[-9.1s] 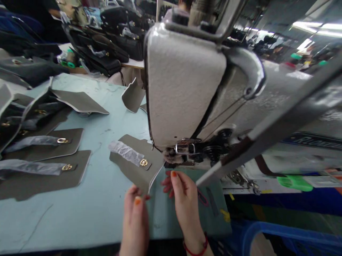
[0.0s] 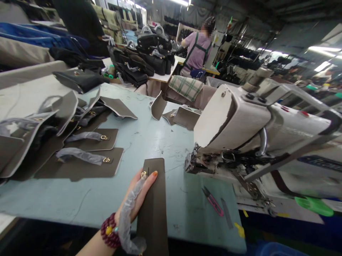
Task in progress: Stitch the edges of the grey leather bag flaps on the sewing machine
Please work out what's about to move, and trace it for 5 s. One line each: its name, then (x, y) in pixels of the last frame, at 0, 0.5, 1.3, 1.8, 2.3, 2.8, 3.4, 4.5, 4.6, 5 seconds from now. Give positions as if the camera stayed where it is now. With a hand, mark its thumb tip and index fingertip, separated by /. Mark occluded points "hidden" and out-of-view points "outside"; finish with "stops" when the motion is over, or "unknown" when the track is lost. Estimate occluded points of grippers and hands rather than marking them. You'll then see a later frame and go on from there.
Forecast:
grey leather bag flap with wrapped handle: (151, 210) (156, 211) (181, 150) (181, 150) (181, 150) (181, 150) (181, 150) hidden hidden hidden
grey leather bag flap with wrapped handle: (80, 162) (80, 162) (94, 168) (136, 222) (156, 244) (179, 248) (147, 204) (173, 159) (174, 159) (174, 154)
left hand: (156, 171)/(159, 169) (162, 177)/(160, 168) (91, 163)/(97, 161) (115, 223)/(136, 217) (129, 194)/(138, 185) (150, 217)/(155, 209) (142, 225)/(153, 225) (188, 156)/(185, 153) (189, 156)/(186, 154) (186, 164)/(183, 167)

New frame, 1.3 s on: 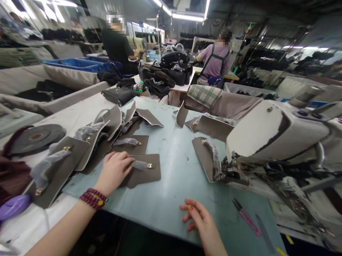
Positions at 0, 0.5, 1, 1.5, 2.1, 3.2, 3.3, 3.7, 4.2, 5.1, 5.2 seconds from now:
grey leather bag flap with wrapped handle: (131, 169) (172, 223) (194, 249) outside (179, 208) (200, 167) (201, 167) (201, 162) (199, 162) (200, 153) (200, 153)
left hand: (133, 164)/(136, 163) (164, 218)/(179, 216) (170, 194)/(173, 187) (194, 218)/(194, 212) (181, 226)/(190, 229) (220, 164)/(214, 161) (220, 164)/(216, 162) (217, 172)/(214, 175) (221, 173)/(217, 176) (222, 170)/(215, 172) (222, 170)/(215, 171)
right hand: (190, 202)/(186, 199) (206, 235)/(206, 246) outside outside (203, 229)/(196, 243) (223, 176)/(209, 183) (223, 177)/(209, 183) (213, 195)/(212, 195) (223, 178)/(214, 187) (217, 182)/(207, 185) (216, 184)/(206, 186)

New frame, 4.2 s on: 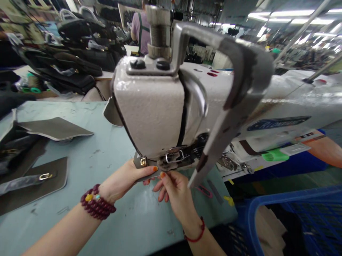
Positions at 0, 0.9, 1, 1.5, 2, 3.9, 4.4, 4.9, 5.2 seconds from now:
grey leather bag flap with wrapped handle: (145, 159) (141, 151) (140, 151) (137, 144) (123, 160) (129, 195) (138, 191) (125, 185) (114, 192)
left hand: (158, 167)/(159, 169) (158, 164)/(151, 169) (157, 164)/(150, 169) (156, 163)/(151, 169) (157, 168)/(157, 176) (42, 155)/(45, 153) (135, 230)/(140, 218) (147, 184)/(155, 164) (154, 186)/(161, 168)
right hand: (162, 171)/(158, 183) (159, 178)/(151, 185) (157, 181)/(150, 187) (157, 183)/(148, 192) (161, 184)/(156, 198) (153, 178)/(153, 180) (191, 186)/(187, 181) (161, 175)/(156, 181) (163, 176)/(155, 182)

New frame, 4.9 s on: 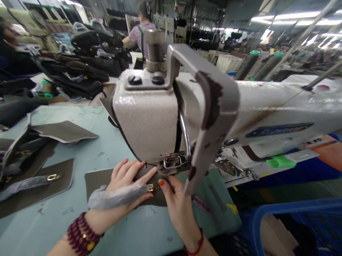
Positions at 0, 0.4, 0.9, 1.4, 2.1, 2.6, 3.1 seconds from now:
grey leather bag flap with wrapped handle: (126, 189) (115, 196) (121, 201) (121, 205) (122, 208) (120, 202) (126, 202)
left hand: (148, 188)/(156, 169) (153, 191)/(161, 173) (140, 189)/(149, 171) (138, 193)/(143, 182) unknown

